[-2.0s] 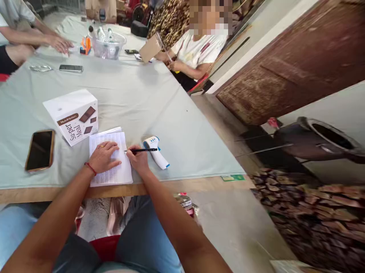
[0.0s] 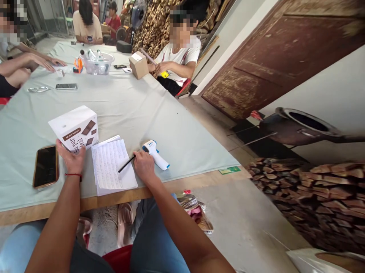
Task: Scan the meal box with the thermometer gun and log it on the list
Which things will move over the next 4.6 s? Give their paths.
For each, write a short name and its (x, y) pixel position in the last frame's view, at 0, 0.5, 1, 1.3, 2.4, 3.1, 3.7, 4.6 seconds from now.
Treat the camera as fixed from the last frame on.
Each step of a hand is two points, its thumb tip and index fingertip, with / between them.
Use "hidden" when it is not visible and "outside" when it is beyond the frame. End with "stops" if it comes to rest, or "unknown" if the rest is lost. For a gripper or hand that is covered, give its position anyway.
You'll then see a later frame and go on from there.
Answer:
white Super Meal box: hidden (77, 131) (96, 136) (95, 137) (94, 137) (76, 130) (69, 128) (71, 130)
white and blue thermometer gun: (155, 154) (149, 147) (109, 159) (107, 159) (107, 159) (121, 159) (148, 152) (155, 153)
black pen: (127, 163) (123, 157) (123, 157) (123, 157) (123, 157) (123, 157) (123, 157) (122, 161)
right hand: (137, 159)/(132, 154) (145, 153)/(151, 147) (107, 165)/(108, 169) (104, 164)/(105, 169) (104, 165)/(105, 170) (116, 167)/(116, 170) (144, 159)/(143, 156) (135, 157)/(130, 158)

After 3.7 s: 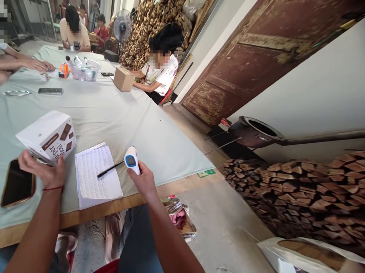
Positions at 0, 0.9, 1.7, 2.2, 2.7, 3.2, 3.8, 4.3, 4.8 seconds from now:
white and blue thermometer gun: (132, 161) (140, 161) stops
left hand: (66, 156)/(49, 150) (97, 181)/(96, 171) (101, 183)/(103, 174) stops
right hand: (128, 168)/(128, 164) (121, 165)/(116, 165) (112, 168)/(112, 168) stops

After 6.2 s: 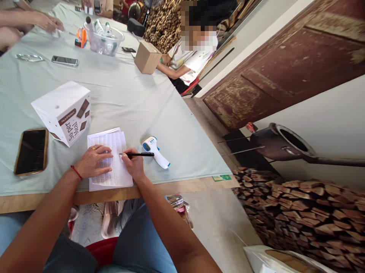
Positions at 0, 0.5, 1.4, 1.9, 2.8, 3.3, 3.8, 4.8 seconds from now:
white Super Meal box: (64, 111) (64, 111) (64, 111) (64, 111) (102, 131) stops
white and blue thermometer gun: (155, 152) (155, 152) (155, 152) (155, 152) (151, 148) (121, 164) (113, 161) (116, 165)
black pen: (137, 154) (138, 154) (138, 154) (143, 158) (117, 167) stops
left hand: (111, 169)/(113, 158) (111, 169)/(113, 158) (111, 169)/(113, 158) (85, 139)/(63, 129) (90, 139)/(86, 132) (91, 138)/(85, 133) (92, 139)/(89, 134) (90, 141)/(86, 134)
right hand: (124, 154)/(124, 155) (124, 154)/(124, 155) (125, 154)/(125, 155) (132, 150)/(130, 148) (150, 153)/(157, 146) (117, 169)/(116, 174) (107, 166)/(107, 172) (110, 169)/(110, 173)

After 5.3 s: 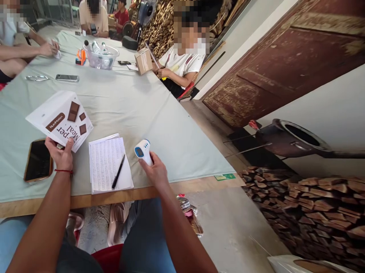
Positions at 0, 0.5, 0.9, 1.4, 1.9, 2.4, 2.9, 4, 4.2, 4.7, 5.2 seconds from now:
white Super Meal box: (62, 121) (70, 122) (77, 123) stops
white and blue thermometer gun: (144, 152) (158, 157) stops
black pen: (119, 171) (119, 171) (114, 170) (146, 153) (143, 156) (140, 157) (141, 156) stops
right hand: (140, 160)/(144, 153) (136, 159)/(132, 154) (127, 160)/(123, 162) (130, 154)/(131, 155) (127, 156)/(128, 158) (126, 158)/(126, 159) (127, 158)/(127, 160) stops

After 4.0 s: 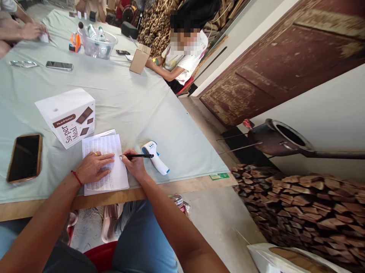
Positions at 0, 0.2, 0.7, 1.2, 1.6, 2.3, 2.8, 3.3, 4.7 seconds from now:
white Super Meal box: (69, 117) (69, 117) (69, 117) (69, 117) (69, 117) (70, 121) (71, 124) (77, 129) (73, 124)
white and blue thermometer gun: (155, 157) (155, 157) (155, 157) (155, 157) (155, 157) (155, 157) (155, 157) (155, 157) (87, 154)
black pen: (137, 155) (139, 155) (138, 155) (140, 155) (139, 155) (127, 162) (120, 147) (113, 164) (117, 167)
right hand: (123, 156)/(123, 158) (124, 156)/(124, 157) (123, 156)/(124, 158) (124, 156)/(125, 157) (126, 155)/(126, 157) (129, 150)/(124, 143) (130, 149)/(128, 145) (129, 160)/(125, 158) (82, 158)/(86, 164)

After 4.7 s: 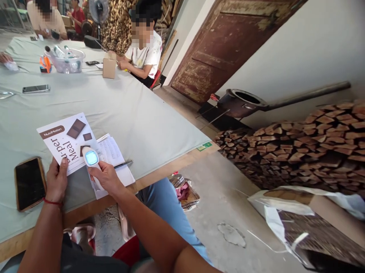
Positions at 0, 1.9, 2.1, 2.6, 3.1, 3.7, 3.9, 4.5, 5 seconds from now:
white Super Meal box: (68, 142) hidden (56, 138) stops
white and blue thermometer gun: (92, 162) (135, 147) (137, 146) (144, 149) stops
black pen: (122, 165) (122, 165) (122, 165) (117, 162) (133, 155) (129, 147) stops
right hand: (87, 168)/(92, 173) (132, 154)/(132, 150) (138, 153)/(141, 144) (127, 162)/(125, 163) (121, 158)/(120, 158) (119, 160)/(119, 161) stops

